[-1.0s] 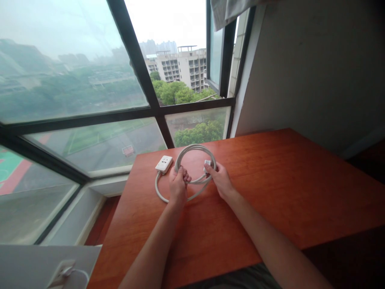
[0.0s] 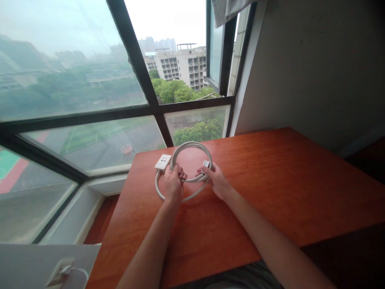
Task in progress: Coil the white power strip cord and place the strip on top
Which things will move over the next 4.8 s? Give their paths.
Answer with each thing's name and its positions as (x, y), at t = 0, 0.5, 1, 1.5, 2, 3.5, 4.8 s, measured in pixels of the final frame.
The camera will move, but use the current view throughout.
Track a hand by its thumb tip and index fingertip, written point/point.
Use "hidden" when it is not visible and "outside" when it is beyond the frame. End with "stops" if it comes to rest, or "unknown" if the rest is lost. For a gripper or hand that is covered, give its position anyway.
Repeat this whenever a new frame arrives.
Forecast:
white power strip with cord: (185, 170) (195, 169) (197, 182) (196, 179) (199, 179) (203, 179) (206, 182)
left hand: (183, 165)/(177, 168) (196, 169)/(193, 168) (192, 167)/(193, 176) (192, 169)/(190, 174) (180, 171)/(175, 170) (193, 180)/(194, 165) (190, 176)/(194, 165)
right hand: (201, 168)/(203, 167) (210, 163)/(216, 160) (209, 180)/(209, 172) (210, 170)/(209, 168) (214, 170)/(211, 167) (211, 172)/(207, 169) (210, 171)/(207, 164)

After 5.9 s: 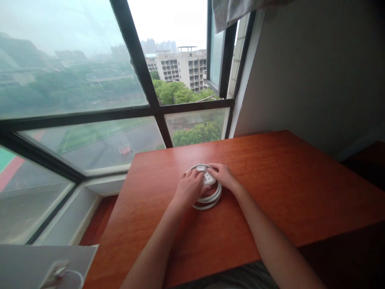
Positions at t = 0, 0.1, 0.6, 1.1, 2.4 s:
white power strip with cord: (206, 182) (207, 183) (206, 184) (205, 183) (217, 173)
left hand: (205, 185)/(205, 175) (206, 187)/(206, 176) (204, 190)/(208, 178) (200, 214)/(208, 184) (204, 176)/(201, 171)
right hand: (209, 170)/(205, 167) (209, 170)/(205, 167) (209, 170)/(205, 168) (210, 171)/(207, 167) (228, 168)/(224, 164)

